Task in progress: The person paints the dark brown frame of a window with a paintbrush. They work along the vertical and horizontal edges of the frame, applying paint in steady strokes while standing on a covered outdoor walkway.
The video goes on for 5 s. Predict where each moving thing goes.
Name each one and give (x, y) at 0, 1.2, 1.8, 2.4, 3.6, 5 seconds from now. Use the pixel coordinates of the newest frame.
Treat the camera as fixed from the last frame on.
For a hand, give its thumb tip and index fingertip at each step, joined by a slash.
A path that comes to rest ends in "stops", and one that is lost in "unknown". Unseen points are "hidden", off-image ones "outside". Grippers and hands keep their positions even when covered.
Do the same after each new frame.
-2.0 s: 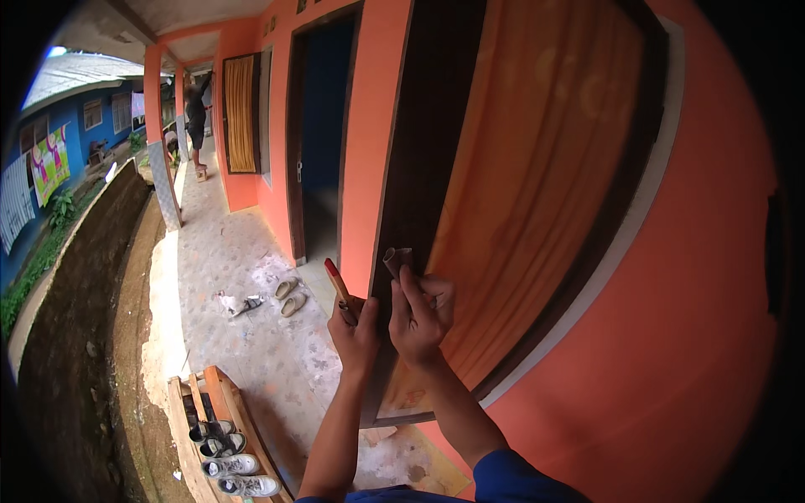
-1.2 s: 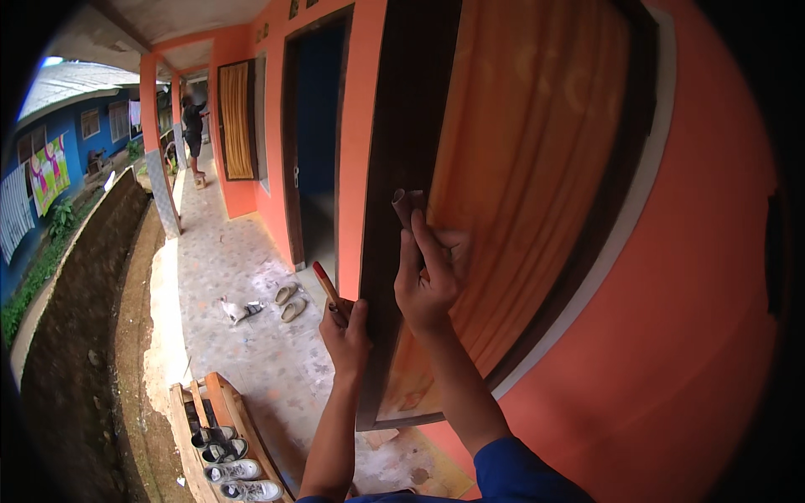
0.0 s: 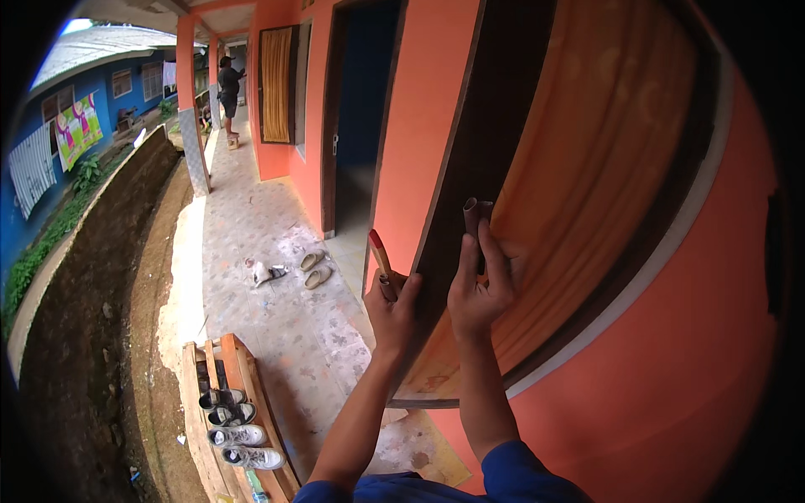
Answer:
small paintbrush with red-tipped wooden handle: (385, 269) (404, 268) (396, 259) (393, 271) (413, 299) (415, 273)
folded piece of brown sandpaper: (477, 216) (450, 288) (428, 302) (431, 313) (461, 330) (448, 269)
hinged glass window with dark brown frame and orange curtain: (572, 195) (571, 200) (553, 208) (565, 210) (591, 209) (569, 184)
left hand: (414, 275)/(405, 287) (425, 276)/(412, 286) (420, 265)/(412, 275) (422, 279)/(410, 289) (440, 309)/(428, 312) (437, 282)/(427, 287)
right hand: (467, 244)/(479, 227) (446, 300)/(454, 289) (425, 312)/(432, 299) (414, 324)/(432, 315) (445, 336)/(463, 329) (444, 282)/(449, 269)

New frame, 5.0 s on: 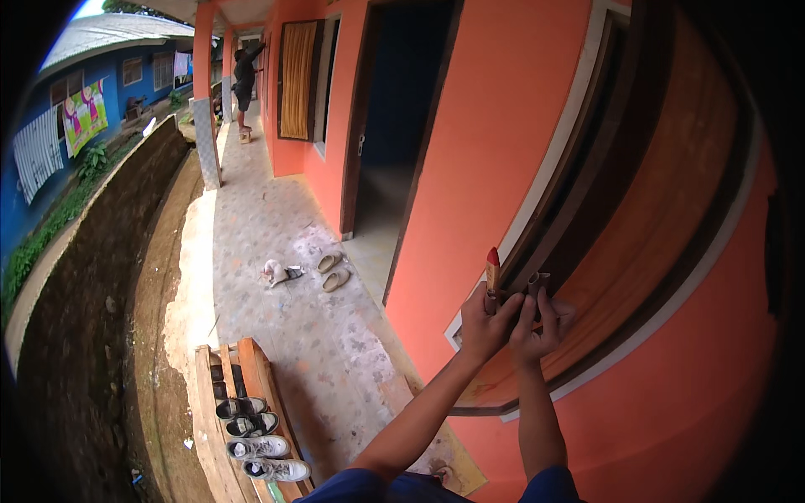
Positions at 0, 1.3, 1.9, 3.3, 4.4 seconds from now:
small paintbrush with red-tipped wooden handle: (493, 285) (468, 279) (467, 278) (467, 287) (461, 279)
folded piece of brown sandpaper: (538, 284) (545, 260) (527, 267) (562, 228) (587, 143)
hinged glass window with dark brown frame and orange curtain: (642, 214) (621, 236) (611, 245) (620, 239) (617, 239)
left hand: (517, 296)/(504, 300) (491, 282)/(485, 289) (493, 280)/(487, 288) (496, 293)/(485, 299) (483, 281)/(477, 295)
right hand: (533, 297)/(541, 285) (537, 273)/(551, 266) (526, 281)/(537, 270) (555, 250)/(571, 240) (578, 170)/(592, 156)

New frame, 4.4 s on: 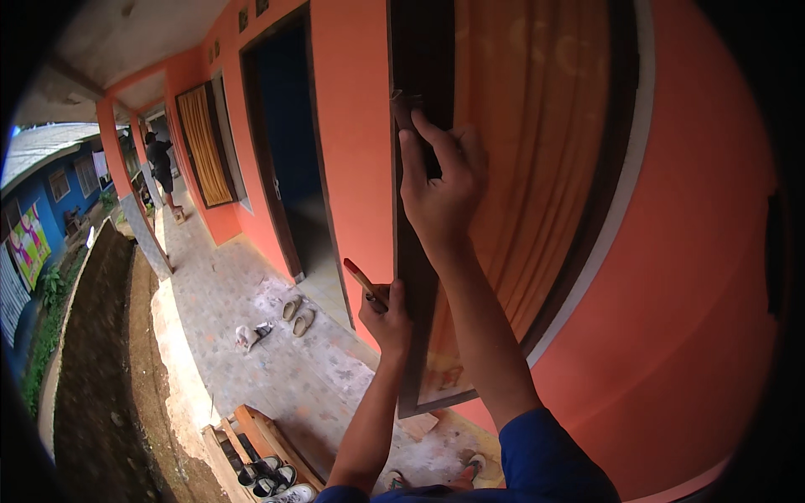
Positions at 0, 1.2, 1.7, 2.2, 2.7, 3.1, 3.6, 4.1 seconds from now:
folded piece of brown sandpaper: (406, 112) (403, 173) (412, 190) (426, 231) (431, 211) (431, 181) (399, 120) (417, 74)
hinged glass window with dark brown frame and orange curtain: (516, 182) (511, 175) (519, 181) (522, 176) (527, 163) (517, 170) stops
right hand: (411, 142)/(417, 122) (407, 200)/(413, 186) (411, 214)/(417, 199) (424, 250)/(431, 238) (430, 231)/(437, 219) (430, 202)/(436, 188) (400, 145)/(405, 130) (415, 91)/(423, 80)

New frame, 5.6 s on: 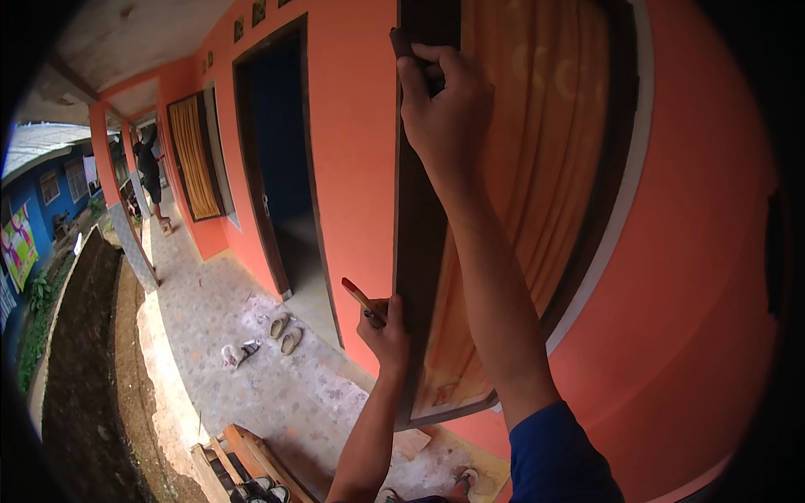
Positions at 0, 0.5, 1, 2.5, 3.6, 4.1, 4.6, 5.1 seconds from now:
small paintbrush with red-tipped wooden handle: (366, 306) (366, 295) (362, 288) (364, 284) (372, 366) (369, 367) (377, 377) (380, 386)
folded piece of brown sandpaper: (406, 49) (411, 261) (412, 206) (403, 332) (407, 359) (402, 362) (415, 361) (424, 354)
hinged glass window with dark brown frame and orange curtain: (516, 201) (509, 197) (503, 193) (504, 204) (494, 235) (494, 227) (507, 215) (514, 217)
left hand: (394, 296)/(391, 308) (391, 286)/(389, 298) (385, 280)/(386, 295) (382, 275)/(382, 294) (393, 363)/(395, 374) (390, 368)/(393, 377) (392, 372)/(397, 383) (401, 384)/(399, 385)
right hand: (408, 71)/(418, 65) (416, 266)/(423, 262) (414, 220)/(420, 212) (404, 337)/(409, 331) (408, 365)/(414, 360) (399, 367)/(404, 365) (411, 364)/(419, 362) (420, 360)/(429, 358)

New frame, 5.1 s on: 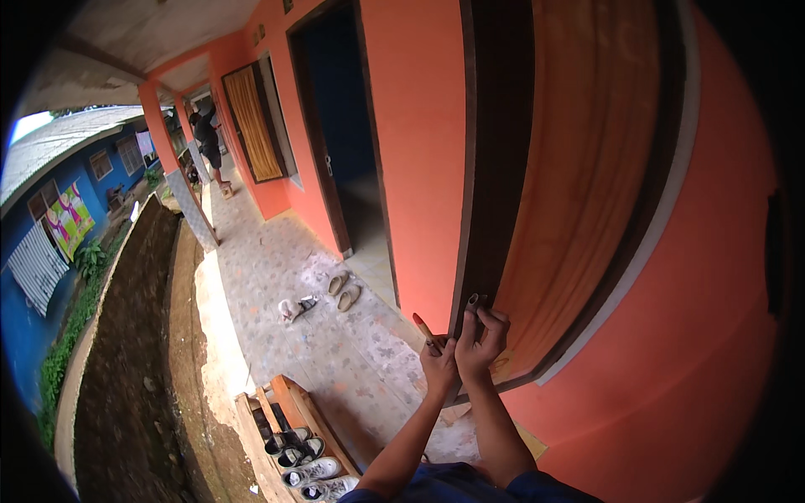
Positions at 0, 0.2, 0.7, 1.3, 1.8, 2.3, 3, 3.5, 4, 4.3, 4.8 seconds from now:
small paintbrush with red-tipped wooden handle: (430, 338) (430, 334) (426, 329) (429, 329) (431, 337) (437, 346) (428, 321) (429, 308) stops
folded piece of brown sandpaper: (477, 304) (466, 318) (485, 235) (495, 251) (491, 276) (479, 331) (472, 303) (462, 301) (467, 284) (481, 236) (463, 277)
hinged glass window with dark brown frame and orange curtain: (572, 176) (575, 166) (567, 159) (582, 158) (589, 168) (603, 167) (576, 170) (574, 157) (583, 159) (576, 154) (579, 161)
left hand: (451, 338)/(449, 339) (451, 333)/(452, 335) (447, 329)/(446, 332) (451, 331)/(449, 334) (454, 338)/(451, 344) (460, 346)/(454, 349) (448, 321)/(447, 326) (447, 310)/(446, 316) stops
right hand: (472, 310)/(481, 309) (458, 327)/(466, 324) (477, 254)/(487, 250) (483, 268)/(493, 266) (484, 287)/(492, 286) (476, 332)/(482, 331) (467, 308)/(475, 307) (459, 303)/(465, 302) (464, 286)/(469, 285) (473, 249)/(480, 248) (460, 283)/(466, 282)

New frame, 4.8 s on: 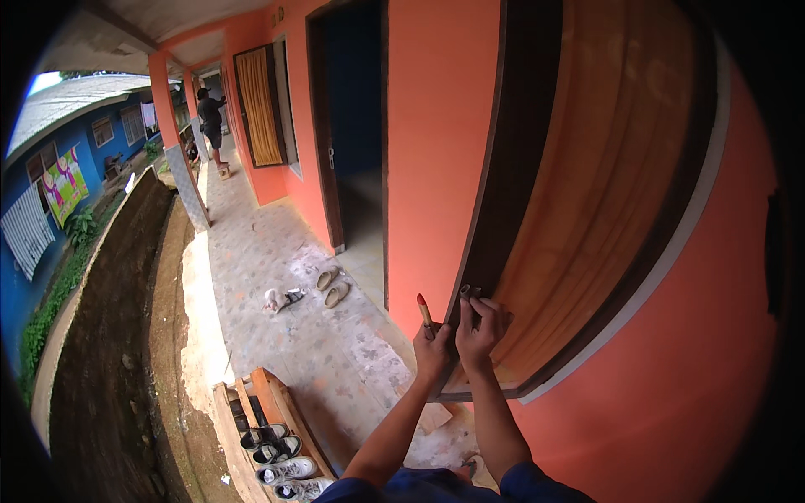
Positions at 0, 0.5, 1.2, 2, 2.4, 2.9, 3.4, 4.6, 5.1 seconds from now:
small paintbrush with red-tipped wooden handle: (428, 321) (427, 315) (428, 325) (426, 330) (424, 322) (416, 335) (413, 276) (414, 216) (409, 220)
folded piece of brown sandpaper: (470, 294) (450, 304) (477, 272) (483, 265) (464, 323) (473, 436) (491, 418) (593, 354) (631, 299)
hinged glass window with dark brown frame and orange curtain: (597, 189) (586, 190) (592, 188) (594, 192) (575, 211) (549, 201) (550, 197) (533, 181) (529, 171)
left hand: (446, 324)/(445, 330) (445, 319)/(442, 326) (447, 326)/(443, 334) (446, 335)/(442, 340) (439, 326)/(438, 334) (429, 337)/(427, 345) (431, 270)/(427, 280) (436, 212)/(429, 224) (432, 219)/(425, 232)
right hand: (467, 300)/(474, 300) (450, 304)/(457, 304) (471, 277)/(480, 279) (475, 276)/(484, 278) (461, 331)/(469, 332) (484, 430)/(483, 431) (503, 410)/(500, 409) (593, 355)/(594, 351) (626, 304)/(634, 301)

